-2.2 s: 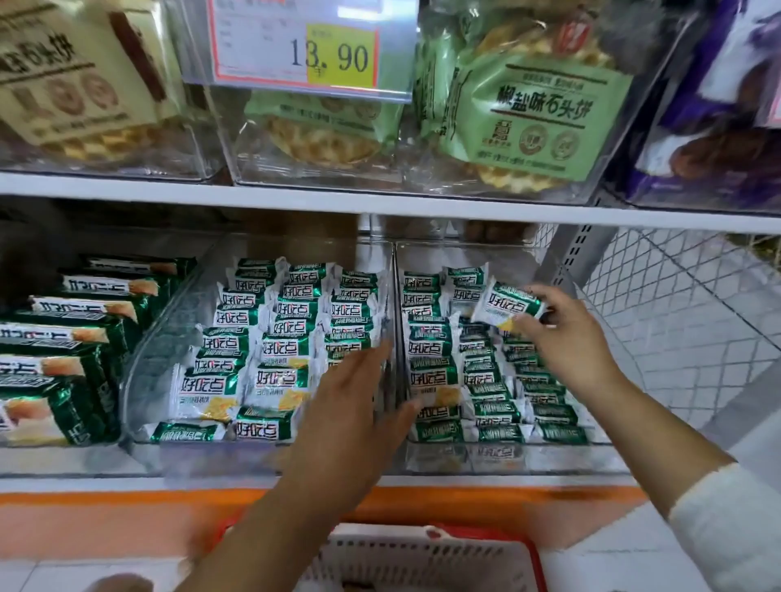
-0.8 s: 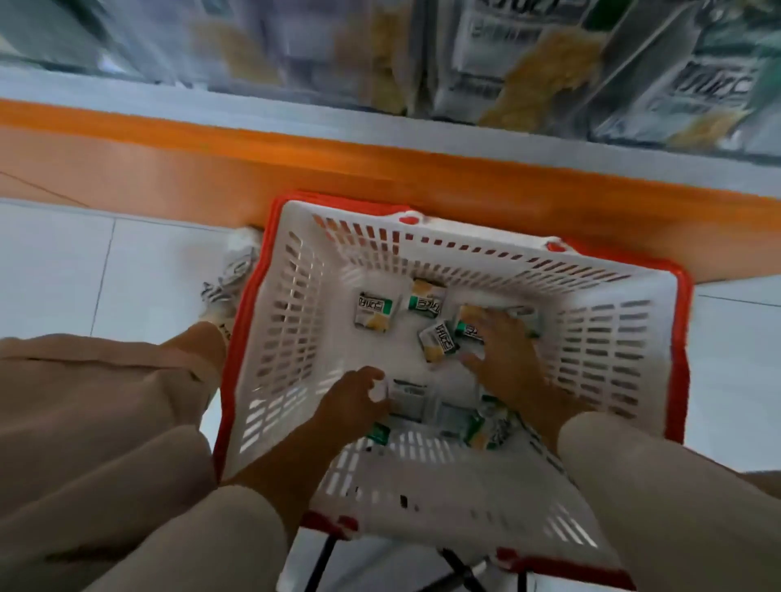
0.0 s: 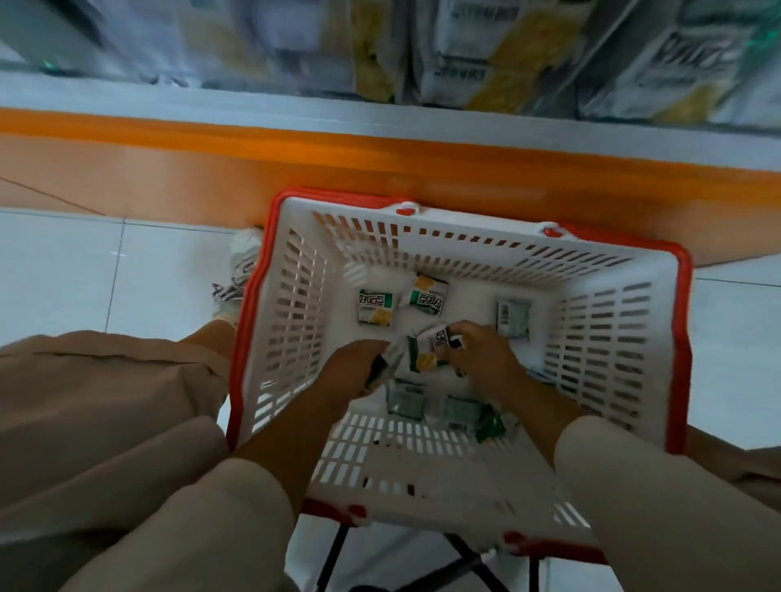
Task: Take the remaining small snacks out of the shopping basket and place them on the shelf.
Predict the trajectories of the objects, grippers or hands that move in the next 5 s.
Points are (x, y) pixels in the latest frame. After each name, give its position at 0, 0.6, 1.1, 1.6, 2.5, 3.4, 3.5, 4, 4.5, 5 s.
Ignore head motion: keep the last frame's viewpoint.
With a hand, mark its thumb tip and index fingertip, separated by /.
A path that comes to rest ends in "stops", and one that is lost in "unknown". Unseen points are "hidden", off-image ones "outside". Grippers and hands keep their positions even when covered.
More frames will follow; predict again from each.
small green-white cracker packet: (430, 352) (577, 302) outside outside outside stops
small green-white cracker packet: (439, 338) (482, 284) hidden hidden hidden outside outside outside stops
small green-white cracker packet: (383, 366) (475, 306) hidden hidden hidden hidden hidden hidden outside outside
left hand: (385, 346)/(379, 345) (506, 316)/(496, 260) unknown
right hand: (432, 350)/(441, 341) (585, 343)/(639, 218) unknown

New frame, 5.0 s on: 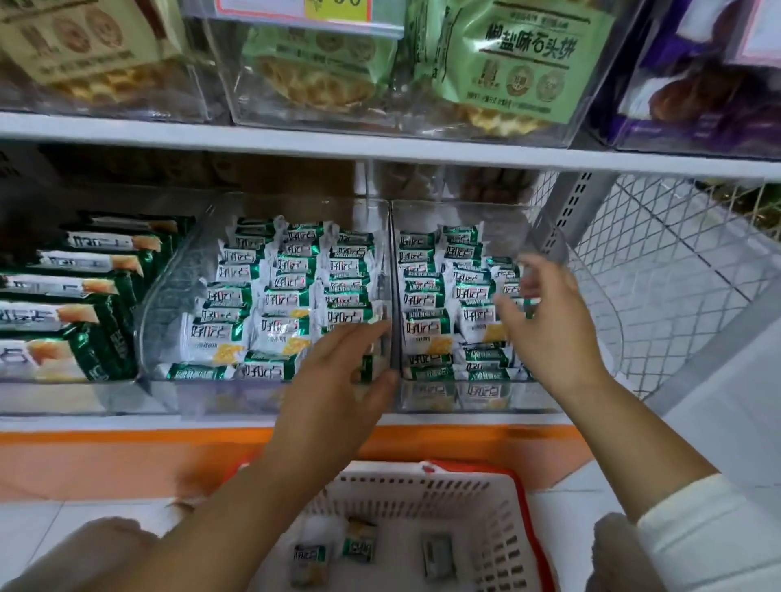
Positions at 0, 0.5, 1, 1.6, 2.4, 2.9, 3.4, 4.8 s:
small green-white cracker packet: (359, 539) (359, 539) (359, 539) (346, 563) (423, 538) (507, 504) (529, 354) (508, 240)
small green-white cracker packet: (438, 555) (438, 555) (423, 553) (358, 562) (363, 528) (426, 481) (435, 355) (434, 305)
small green-white cracker packet: (310, 565) (310, 565) (310, 555) (316, 541) (338, 501) (414, 463) (393, 337) (383, 292)
left hand: (393, 374)/(393, 320) (313, 579)/(309, 545) (314, 570)/(301, 545) (333, 540)/(330, 546) (368, 512)/(359, 459) (461, 485)/(436, 448) (458, 343)/(379, 296) (415, 302)/(404, 242)
right hand: (496, 291)/(512, 253) (416, 573)/(426, 554) (415, 577)/(424, 531) outside/(361, 539) (434, 524)/(415, 499) (483, 500)/(485, 436) (513, 367)/(522, 333) (447, 287)/(435, 264)

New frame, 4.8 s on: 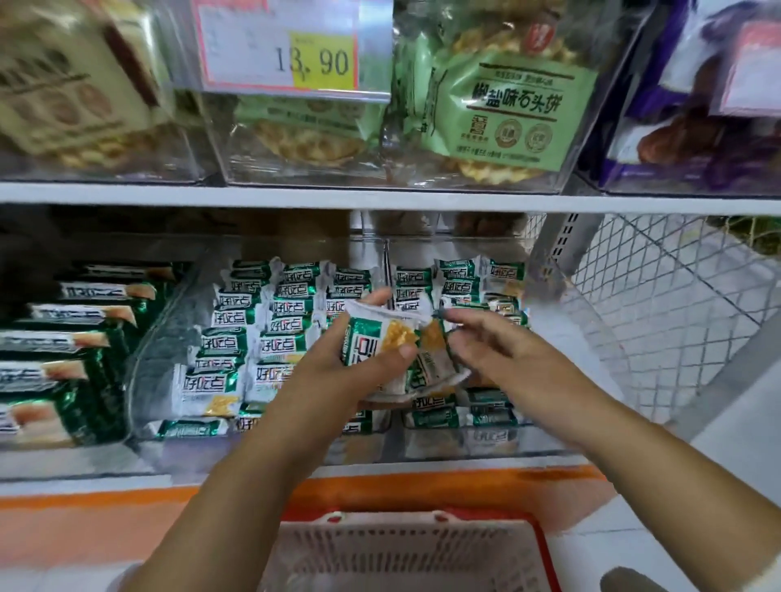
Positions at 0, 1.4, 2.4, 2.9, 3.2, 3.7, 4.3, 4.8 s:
small green-white cracker packet: (433, 354) (508, 279) (500, 285) hidden hidden hidden hidden hidden
small green-white cracker packet: (378, 345) (378, 332) (435, 365) (520, 292) (510, 307) stops
left hand: (413, 353)/(399, 289) (390, 334)/(374, 302) (412, 360)/(399, 320) (416, 373)/(389, 311) (413, 380)/(392, 318) (378, 470)/(388, 421) outside outside
right hand: (446, 335)/(433, 310) (508, 287)/(503, 258) (446, 362)/(460, 316) (535, 295)/(520, 272) (525, 302)/(505, 287) (509, 380)/(493, 358) outside outside

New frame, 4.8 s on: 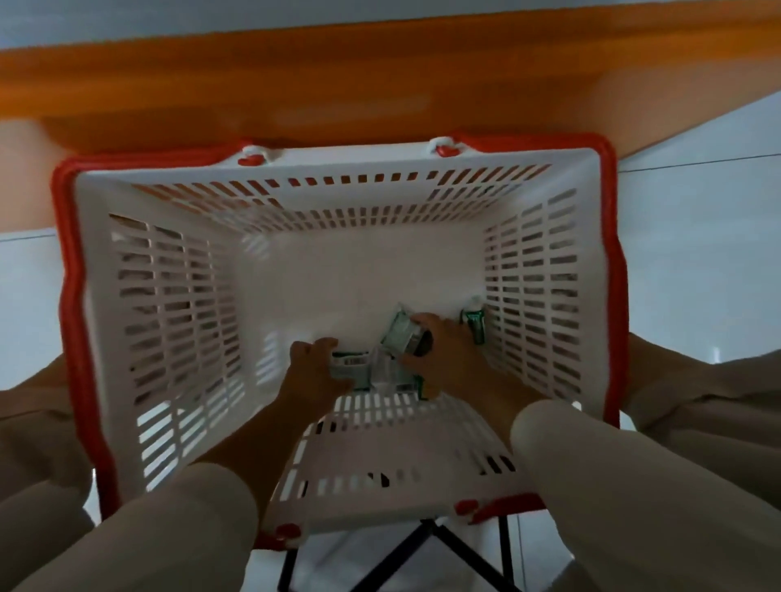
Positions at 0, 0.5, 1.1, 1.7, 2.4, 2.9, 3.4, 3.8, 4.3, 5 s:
small green-white cracker packet: (405, 334) (397, 331) (389, 341) (440, 466) hidden hidden hidden hidden hidden hidden
small green-white cracker packet: (390, 372) (393, 373) (397, 374) (329, 449) hidden hidden hidden hidden hidden hidden
small green-white cracker packet: (350, 369) (337, 367) (319, 360) (255, 325) hidden hidden hidden hidden hidden hidden
left hand: (350, 390)/(330, 347) (335, 374)/(322, 360) (320, 361)/(311, 354) (294, 287)/(286, 243) unknown
right hand: (396, 360)/(412, 317) (390, 358)/(404, 311) (396, 339)/(402, 328) (399, 319)/(397, 310) unknown

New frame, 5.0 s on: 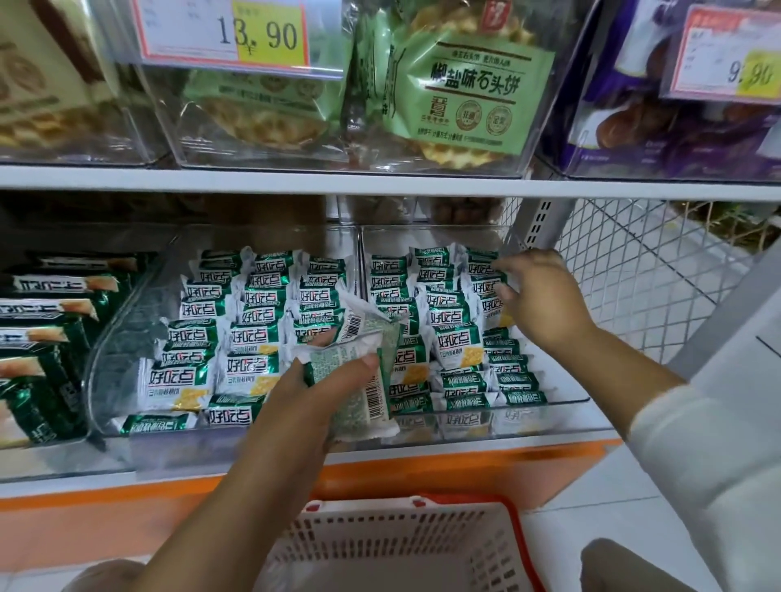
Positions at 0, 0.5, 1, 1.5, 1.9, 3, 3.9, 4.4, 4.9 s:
small green-white cracker packet: (365, 325) (451, 404) (433, 407) (441, 412) (430, 405) (498, 323) (508, 337) stops
small green-white cracker packet: (350, 385) (367, 425) (363, 412) (357, 421) (341, 396) (358, 375) (418, 416) (428, 413) (429, 409)
left hand: (382, 349)/(354, 326) (412, 412)/(399, 370) (417, 425)/(414, 383) (419, 426)/(403, 372) (397, 390)/(385, 358) (376, 379)/(377, 371) (431, 459)/(411, 351) (420, 417)/(423, 384) (406, 421)/(412, 402)
right hand: (499, 285)/(494, 263) (449, 382)/(451, 370) (453, 374)/(434, 364) (455, 399)/(437, 370) (432, 411)/(430, 380) (492, 323)/(481, 299) (437, 407)/(444, 365) (429, 420)/(425, 395) (431, 425)/(427, 387)

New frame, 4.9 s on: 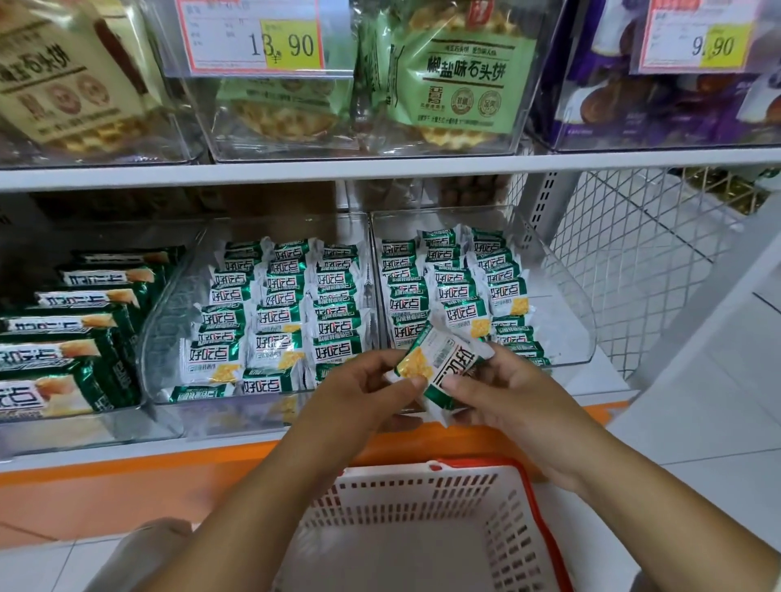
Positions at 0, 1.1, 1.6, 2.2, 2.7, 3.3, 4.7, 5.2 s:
small green-white cracker packet: (439, 367) (513, 310) (520, 313) stops
small green-white cracker packet: hidden hidden outside outside outside (429, 556) (433, 342) (415, 355)
small green-white cracker packet: hidden hidden outside outside outside (407, 588) (311, 367) (310, 369)
small green-white cracker packet: hidden hidden outside outside outside (383, 590) (342, 353) (341, 351)
left hand: (419, 379)/(425, 364) (394, 352)/(372, 312) (396, 577)/(398, 541) outside outside (384, 569)/(383, 564) (336, 360)/(326, 322) (333, 369)/(324, 326)
right hand: (441, 380)/(437, 349) (516, 311)/(502, 289) (461, 533)/(446, 499) outside outside outside/(423, 534) (431, 345)/(464, 349) (409, 347)/(424, 312)

